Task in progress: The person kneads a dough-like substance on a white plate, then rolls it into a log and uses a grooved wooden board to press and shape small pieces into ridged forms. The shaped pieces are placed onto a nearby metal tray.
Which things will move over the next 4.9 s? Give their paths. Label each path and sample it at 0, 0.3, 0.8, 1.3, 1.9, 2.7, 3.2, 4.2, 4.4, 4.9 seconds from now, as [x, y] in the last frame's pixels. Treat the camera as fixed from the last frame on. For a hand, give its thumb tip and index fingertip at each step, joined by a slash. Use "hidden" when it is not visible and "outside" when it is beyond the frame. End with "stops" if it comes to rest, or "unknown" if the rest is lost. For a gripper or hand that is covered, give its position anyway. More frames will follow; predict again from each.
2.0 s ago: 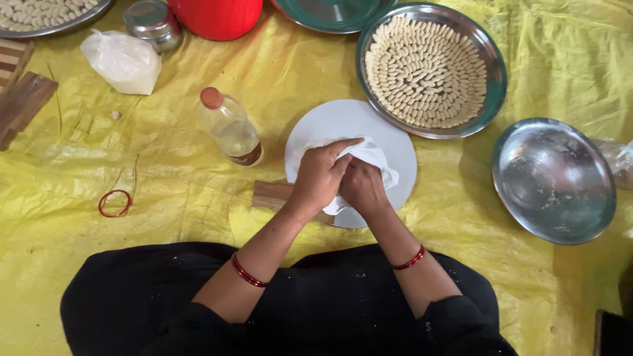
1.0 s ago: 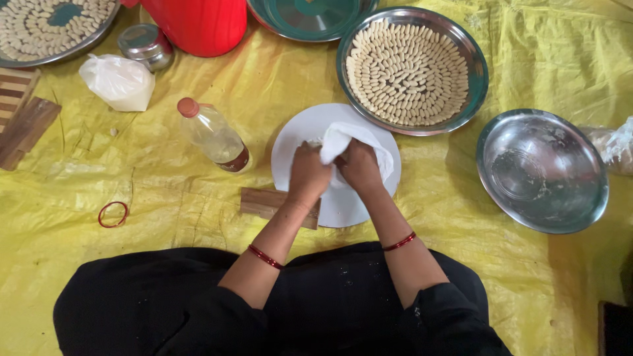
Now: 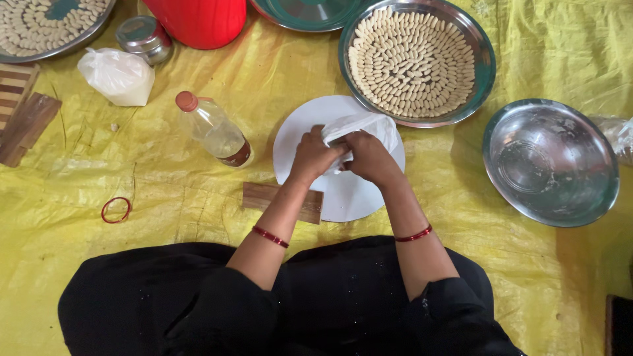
thin white plastic bag: [358, 133] [325, 148] [320, 146] [326, 141] [319, 148] [318, 154] [315, 155] [317, 142] stops
lump of pale dough: [341, 147] [344, 146] [335, 145] [328, 155] [338, 145] [340, 145] [342, 147] [330, 140] stops
left hand: [345, 146]/[325, 128] [304, 135]/[307, 134] [297, 140]/[307, 134] [321, 136]/[307, 125] [300, 125]/[311, 121] [302, 136]/[312, 132] [316, 144]/[307, 147] [302, 127]/[298, 125] [293, 126]/[292, 121] [297, 134]/[312, 123]
right hand: [341, 170]/[342, 143] [343, 159]/[353, 136] [335, 157]/[343, 133] [349, 149]/[326, 137] [347, 151]/[337, 123] [327, 162]/[334, 136] [350, 139]/[350, 131] [349, 132]/[349, 125] [344, 139]/[345, 131] [373, 120]/[377, 116]

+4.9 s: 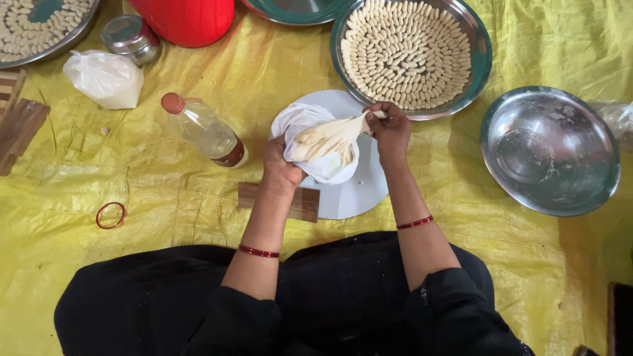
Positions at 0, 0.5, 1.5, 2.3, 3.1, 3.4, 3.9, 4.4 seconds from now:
thin white plastic bag: [309, 138] [310, 146] [296, 132] [332, 114] [319, 167] [313, 124] [331, 145] [310, 150]
lump of pale dough: [326, 137] [327, 145] [325, 135] [370, 148] [345, 149] [355, 129] [356, 148] [344, 156]
grooved wooden board: [279, 202] [279, 202] [279, 202] [279, 202] [279, 210] [286, 222] [284, 217] [284, 217]
left hand: [291, 131]/[307, 119] [308, 125]/[309, 127] [276, 125]/[297, 116] [299, 97]/[320, 92] [324, 131]/[315, 133] [282, 94]/[292, 95] [343, 155]/[323, 125] [294, 109]/[300, 120]
right hand: [370, 114]/[373, 110] [319, 153]/[327, 133] [342, 135]/[353, 120] [397, 116]/[379, 112] [339, 153]/[340, 131] [368, 137]/[371, 125] [359, 154]/[357, 142] [360, 166]/[352, 150]

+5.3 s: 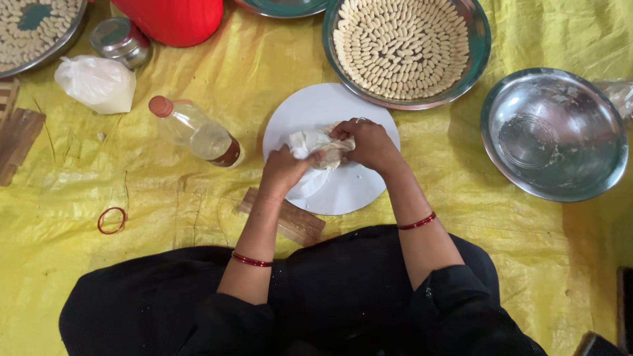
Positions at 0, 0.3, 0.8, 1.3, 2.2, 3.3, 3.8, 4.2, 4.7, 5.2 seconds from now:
thin white plastic bag: [307, 153] [307, 149] [294, 122] [301, 129] [321, 125] [290, 140] [306, 155] [298, 156] [303, 154] [306, 121]
lump of pale dough: [332, 148] [328, 147] [315, 155] [319, 164] [338, 149] [322, 134] [345, 157] [336, 161] [336, 152] [340, 155]
left hand: [324, 156]/[311, 153] [294, 148]/[295, 144] [275, 113]/[284, 108] [296, 128]/[300, 117] [327, 139]/[317, 131] [277, 98]/[285, 105] [299, 116]/[311, 121] [301, 119]/[308, 123] [302, 118]/[305, 117] [308, 152]/[300, 126]
right hand: [344, 162]/[337, 138] [336, 158]/[333, 131] [324, 148]/[326, 123] [328, 126]/[335, 124] [332, 128]/[335, 125] [338, 130]/[337, 122] [344, 147]/[338, 103] [313, 158]/[313, 124] [348, 138]/[353, 117] [322, 150]/[331, 129]

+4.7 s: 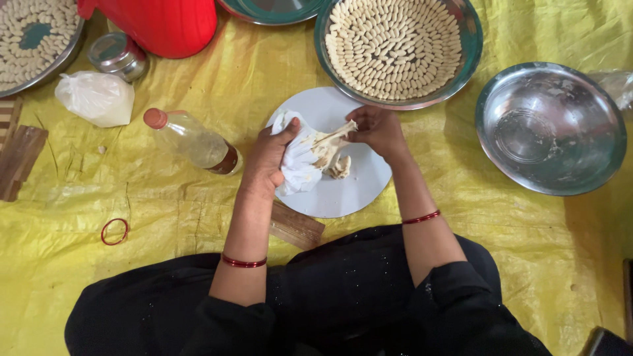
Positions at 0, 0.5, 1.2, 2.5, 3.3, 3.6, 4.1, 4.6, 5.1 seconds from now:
thin white plastic bag: [299, 156] [301, 123] [276, 127] [264, 171] [306, 102] [318, 137] [321, 167] [313, 146] [314, 136]
lump of pale dough: [330, 152] [335, 155] [347, 155] [357, 167] [349, 167] stops
left hand: [296, 121]/[300, 119] [305, 154]/[295, 128] [244, 94]/[248, 91] [323, 159]/[315, 154] [289, 90]/[283, 89] [318, 113]/[318, 108] [316, 115]/[318, 129] [312, 114]/[310, 128] [301, 114]/[305, 122]
right hand: [344, 138]/[348, 117] [318, 151]/[327, 130] [363, 142]/[353, 128] [349, 168]/[332, 142] [334, 109]/[339, 103] [325, 113]/[333, 103] [331, 114]/[331, 114] [318, 127]/[326, 114] [342, 105]/[338, 102]

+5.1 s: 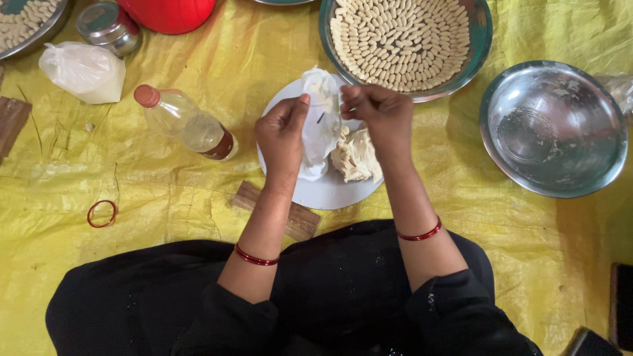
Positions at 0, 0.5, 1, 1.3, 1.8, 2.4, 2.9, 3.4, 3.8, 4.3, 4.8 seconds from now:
thin white plastic bag: [318, 123] [303, 121] [316, 138] [315, 139] [297, 119] [308, 128] [311, 126] [306, 127] [301, 125] [297, 114] [301, 112]
left hand: [307, 98]/[309, 107] [284, 98]/[290, 97] [302, 100]/[314, 114] [300, 103]/[310, 115] [273, 97]/[286, 104] [310, 113]/[314, 111] [299, 109]/[307, 108] [301, 108]/[305, 108] [283, 104]/[286, 104] [274, 99]/[283, 98] [276, 104]/[288, 96]
right hand: [349, 92]/[345, 88] [360, 88]/[358, 81] [315, 122]/[323, 105] [313, 121]/[320, 112] [319, 121]/[324, 109] [318, 120]/[322, 106] [334, 102]/[332, 92] [317, 113]/[318, 102] [323, 117]/[320, 109] [357, 85]/[345, 99] [334, 113]/[338, 106]

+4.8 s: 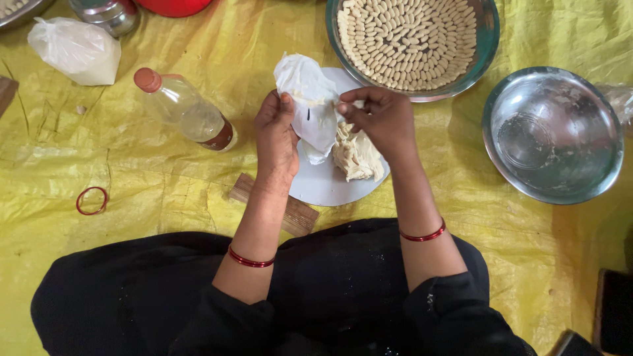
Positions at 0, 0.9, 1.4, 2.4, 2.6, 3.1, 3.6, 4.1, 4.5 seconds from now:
thin white plastic bag: [309, 105] [312, 101] [322, 102] [306, 108] [305, 111] [301, 108] [316, 131] [317, 129] [289, 11]
left hand: [284, 95]/[296, 87] [282, 95]/[285, 87] [313, 100]/[313, 105] [246, 98]/[261, 79] [249, 103]/[263, 81] [247, 93]/[269, 77] [305, 122]/[295, 110] [278, 120]/[278, 108] [304, 81]/[299, 62]
right hand: [342, 108]/[346, 100] [366, 93]/[368, 84] [340, 103]/[344, 94] [397, 84]/[390, 77] [395, 77]/[390, 77] [352, 101]/[345, 120] [337, 117]/[330, 109] [368, 119]/[367, 109] [339, 125]/[362, 112]

